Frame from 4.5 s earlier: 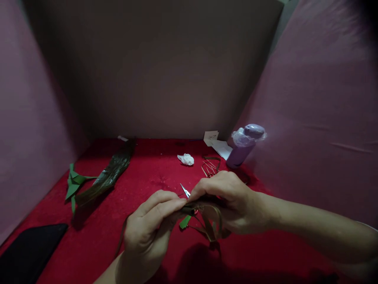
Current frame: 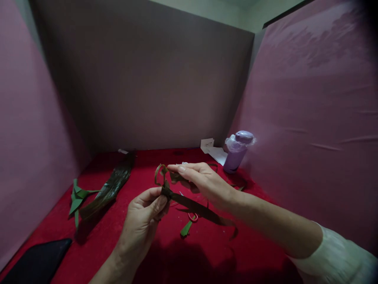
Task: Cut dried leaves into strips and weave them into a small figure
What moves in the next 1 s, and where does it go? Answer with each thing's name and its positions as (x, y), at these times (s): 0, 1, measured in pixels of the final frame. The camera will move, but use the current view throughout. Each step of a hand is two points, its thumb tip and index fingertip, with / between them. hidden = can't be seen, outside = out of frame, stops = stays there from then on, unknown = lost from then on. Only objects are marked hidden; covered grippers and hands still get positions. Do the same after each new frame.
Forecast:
right hand: (178, 169)/(166, 175) (182, 177)/(177, 170)

